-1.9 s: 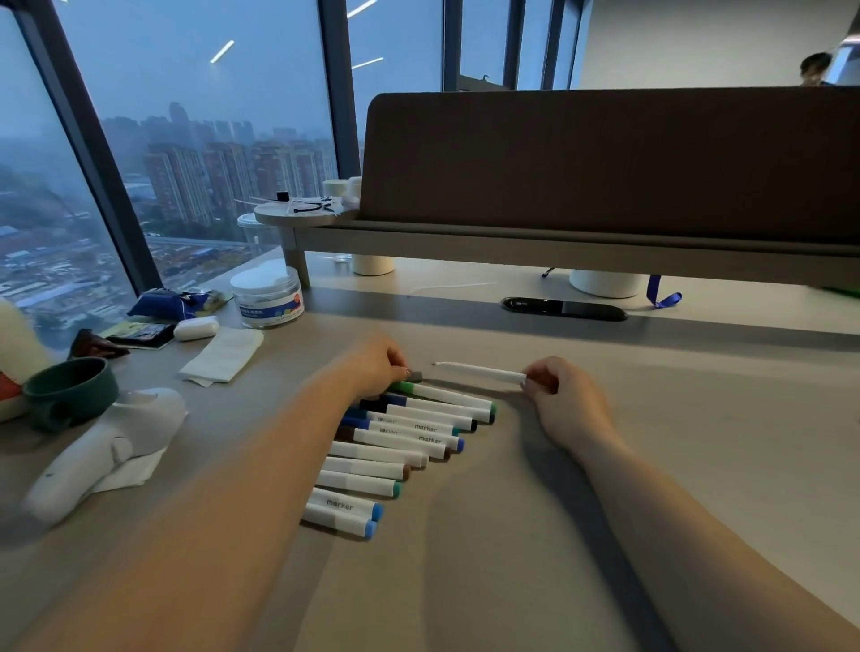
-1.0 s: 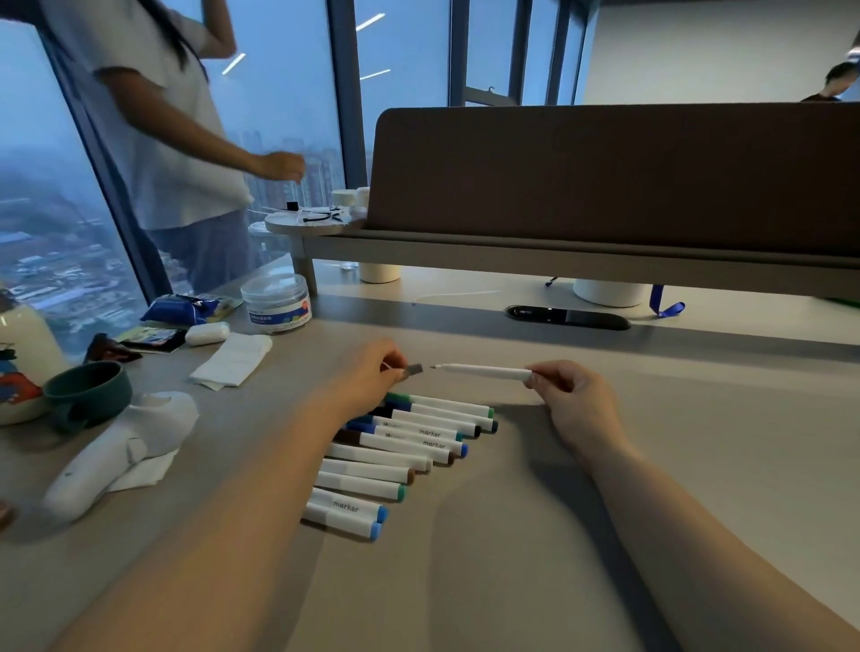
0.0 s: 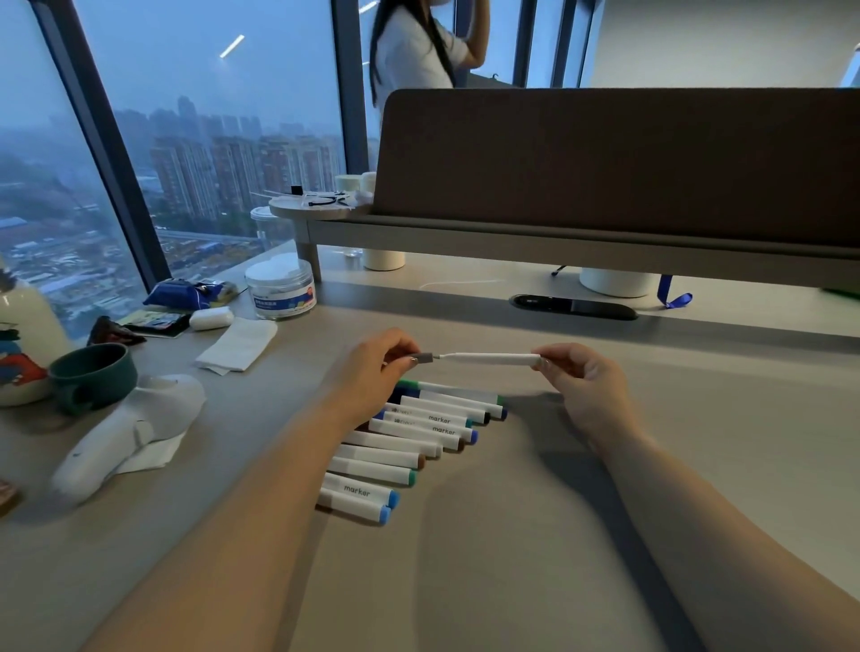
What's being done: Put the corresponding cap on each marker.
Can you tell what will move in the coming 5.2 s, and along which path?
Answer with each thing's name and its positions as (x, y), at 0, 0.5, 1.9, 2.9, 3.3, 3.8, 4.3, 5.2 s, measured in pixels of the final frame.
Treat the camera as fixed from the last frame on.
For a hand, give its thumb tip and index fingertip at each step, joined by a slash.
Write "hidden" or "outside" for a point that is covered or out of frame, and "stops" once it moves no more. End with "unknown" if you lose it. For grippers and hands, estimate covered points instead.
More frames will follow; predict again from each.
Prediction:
white marker with gray end: (492, 358) (519, 328) (485, 347) (465, 381) (471, 384) (471, 384) hidden hidden
gray marker cap: (423, 358) (428, 325) (431, 339) (421, 374) (436, 381) (457, 391) hidden hidden
left hand: (412, 354)/(421, 349) (422, 332)/(436, 317) (415, 332)/(420, 324) (393, 321)/(386, 306) (448, 339)/(444, 328) (831, 461)/(836, 456) outside outside
right hand: (536, 359)/(531, 350) (561, 345)/(556, 334) (535, 353)/(531, 342) (510, 378)/(505, 381) (566, 379)/(558, 385) outside outside outside

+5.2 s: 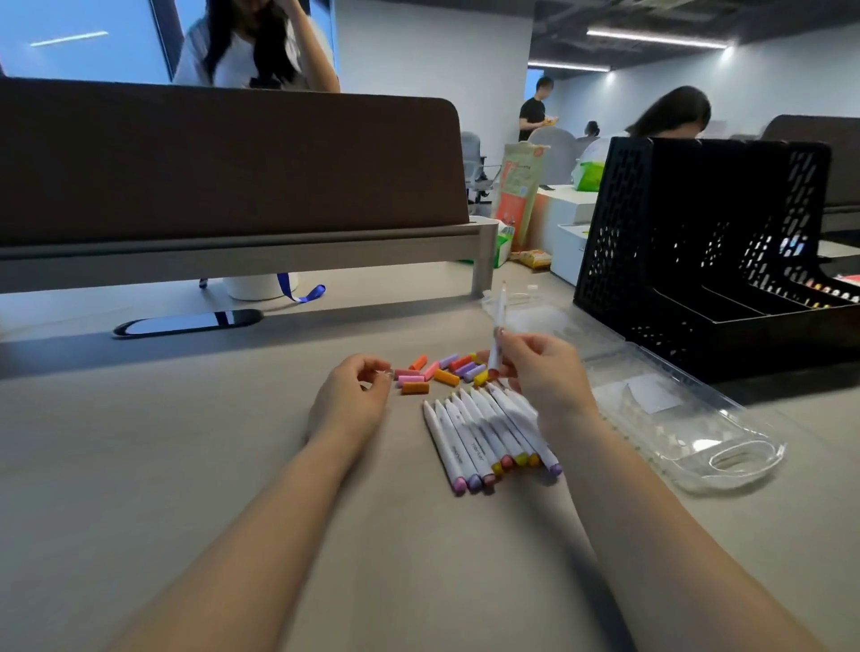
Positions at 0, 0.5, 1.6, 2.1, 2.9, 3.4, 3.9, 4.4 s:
white marker with red end: (497, 333) (506, 348) (511, 315) (465, 351) (405, 399) (406, 457) stops
red marker cap: (461, 362) (461, 362) (445, 337) (398, 360) (387, 367) (390, 400) (385, 412) (385, 412)
white marker with pink end: (442, 446) (442, 446) (442, 446) (442, 446) (442, 446) (442, 446) (442, 446) (443, 426)
left hand: (384, 369)/(388, 364) (390, 370)/(395, 361) (441, 338)/(436, 331) (380, 353)/(395, 348) (375, 349)/(386, 343) (383, 378)/(399, 386) (378, 379)/(395, 381) (380, 366)/(388, 361)
right hand: (495, 330)/(486, 349) (502, 342)/(497, 349) (522, 328)/(514, 322) (485, 341)/(482, 349) (407, 394)/(423, 407) (410, 401)/(433, 431) (427, 410)/(442, 426) (435, 400)/(450, 428)

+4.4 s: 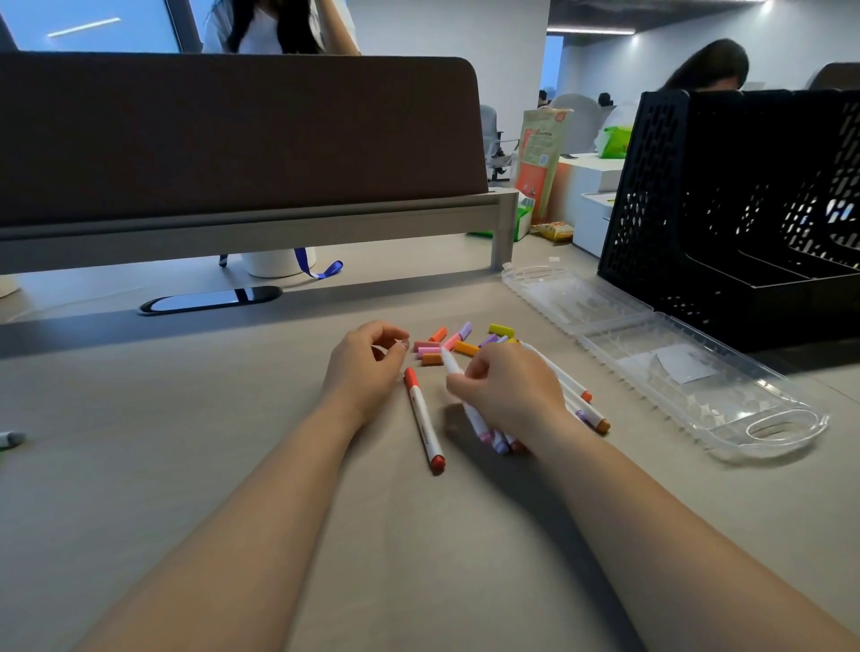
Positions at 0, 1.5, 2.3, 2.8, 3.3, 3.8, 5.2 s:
white marker with pink end: (465, 395) (462, 310) (456, 336) (454, 344) (448, 390) (450, 425) (450, 425)
pink marker cap: (429, 350) (407, 308) (413, 319) (423, 326) (428, 365) hidden hidden
white marker with lavender end: (497, 441) (497, 441) (497, 441) (497, 441) (497, 441) (497, 441) (551, 299)
left hand: (400, 337)/(408, 332) (405, 310)/(415, 300) (405, 304)/(402, 306) (413, 310)/(409, 315) (410, 328)/(412, 334) (445, 357)/(436, 345) (506, 327)/(492, 318)
right hand: (456, 370)/(473, 398) (470, 321)/(466, 313) (459, 336)/(461, 331) (448, 341)/(454, 340) (432, 362)/(459, 391) (461, 379)/(485, 386) (550, 310)/(544, 313)

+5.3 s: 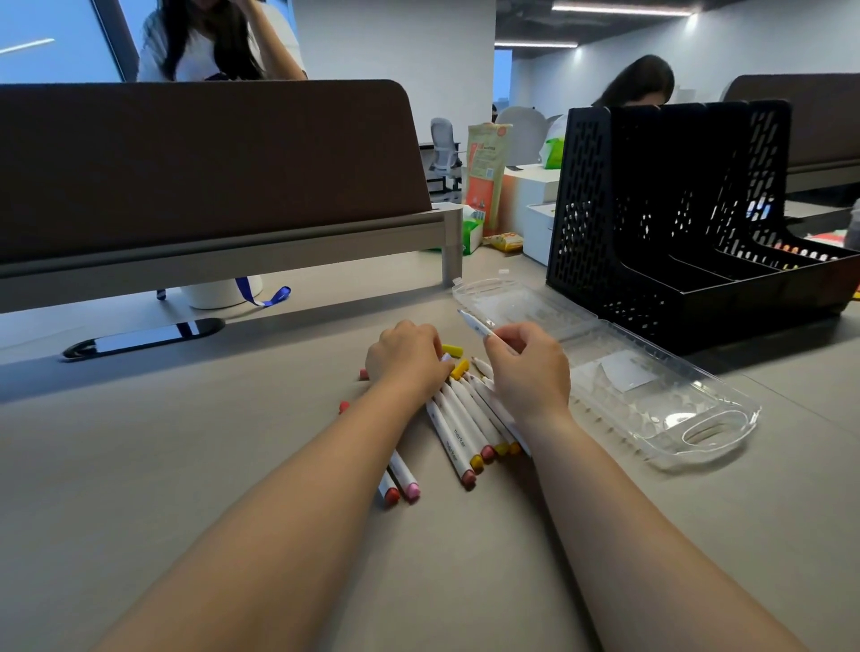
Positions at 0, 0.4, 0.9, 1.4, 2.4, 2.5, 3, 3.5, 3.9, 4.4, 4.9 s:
white marker with lavender end: (480, 327) (479, 317) (401, 353) (383, 371) (402, 446) (402, 446) (402, 446) (402, 446) (402, 446) (400, 426) (390, 447)
lavender marker cap: hidden (435, 327) (343, 361) (352, 360) (371, 405) (371, 405) (371, 405) (371, 405) (371, 405) (357, 405) (356, 408)
white marker with rose-brown end: (449, 444) (449, 444) (449, 444) (449, 444) (449, 444) (449, 444) (443, 434) (444, 377) (448, 379) (441, 383) (434, 381)
rose-brown marker cap: (363, 375) (363, 375) (363, 375) (363, 375) (363, 375) (363, 375) (363, 375) (363, 375) (366, 385) (350, 386) (350, 363)
left hand: (452, 349)/(434, 344) (435, 323)/(423, 328) (324, 354)/(345, 355) (328, 353)/(347, 344) (335, 352)/(346, 349) (336, 355)/(347, 351) (348, 361)/(352, 355) (351, 365)/(365, 345) (356, 373)/(372, 364) (351, 378)/(355, 381) (349, 356)/(350, 356)
right hand: (491, 329)/(486, 333) (489, 321)/(487, 323) (419, 350)/(420, 350) (402, 369)/(401, 366) (387, 403)/(410, 420) (405, 390)/(426, 406) (413, 398)/(443, 415) (446, 333)/(440, 370) (445, 340)/(445, 373) (441, 344)/(436, 366) (427, 342)/(429, 353)

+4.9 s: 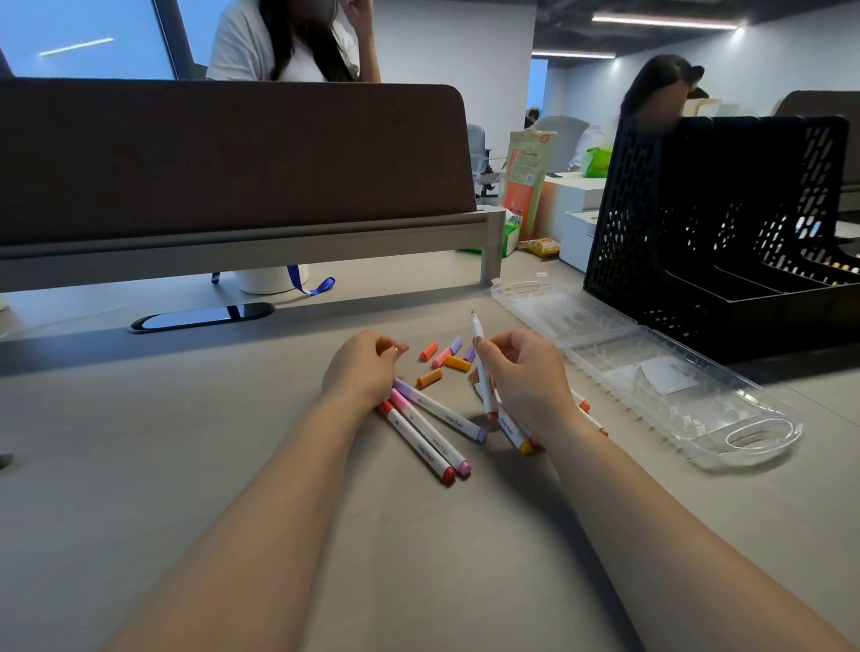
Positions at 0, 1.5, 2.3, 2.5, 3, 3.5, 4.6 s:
white marker with rose-brown end: (484, 368) (460, 358) (464, 428) stops
rose-brown marker cap: (402, 348) (435, 344) (421, 391) stops
white marker with yellow end: (511, 428) (511, 428) (511, 428) (511, 428) (511, 384) (522, 363) (571, 326)
left hand: (398, 343)/(397, 343) (423, 315)/(429, 341) (420, 359)/(423, 357) (435, 363)/(429, 374) (429, 361)/(423, 370) (413, 352)/(417, 355) (510, 331)/(490, 339)
right hand: (477, 332)/(476, 343) (456, 352)/(460, 357) (501, 354)/(506, 362) (480, 374)/(501, 382) (482, 361)/(499, 385) (503, 333)/(503, 364) (569, 310)/(563, 320)

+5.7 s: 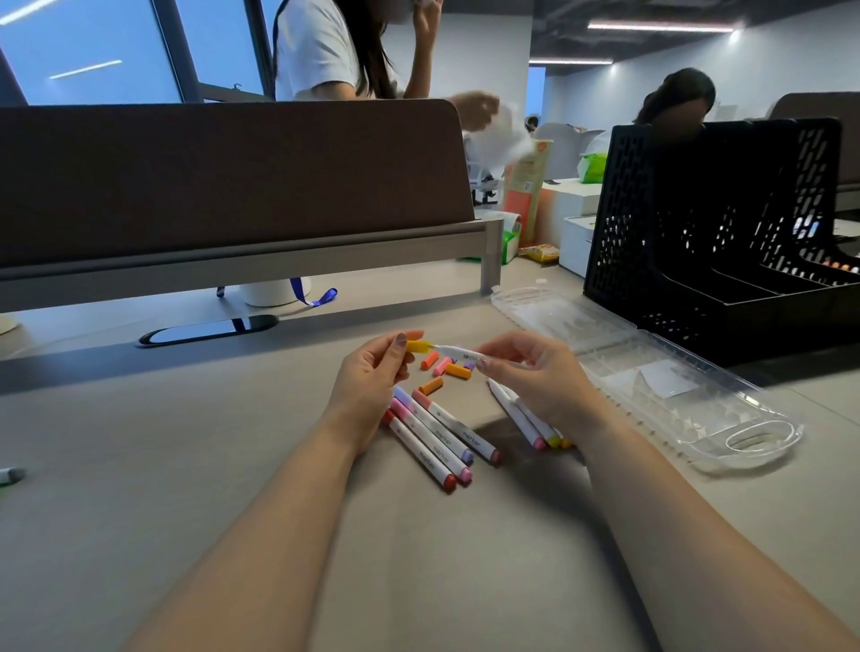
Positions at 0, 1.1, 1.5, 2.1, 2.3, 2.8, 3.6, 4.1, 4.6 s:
white marker with yellow end: (466, 355) (461, 403) (477, 432) stops
yellow marker cap: (418, 345) (433, 394) stops
white marker with coral-pink end: (515, 414) (515, 414) (515, 414) (515, 414) (502, 408) (496, 340) (506, 356) (472, 356) (465, 364)
coral-pink marker cap: (441, 366) (441, 366) (441, 366) (441, 366) (441, 366) (444, 362) (450, 353) (417, 344) (431, 350)
left hand: (399, 336)/(418, 329) (381, 340)/(387, 333) (394, 354)/(401, 349) (434, 371)/(425, 379) (411, 364)/(414, 363) (444, 356)/(434, 356) (438, 354)/(441, 349) (396, 338)/(404, 326) (410, 342)/(414, 334)
right hand: (476, 358)/(474, 352) (458, 384)/(473, 397) (502, 352)/(503, 373) (492, 389)/(513, 393) (487, 384)/(504, 398) (493, 344)/(503, 355) (504, 332)/(499, 343) (477, 353)/(474, 350) (467, 363)/(465, 360)

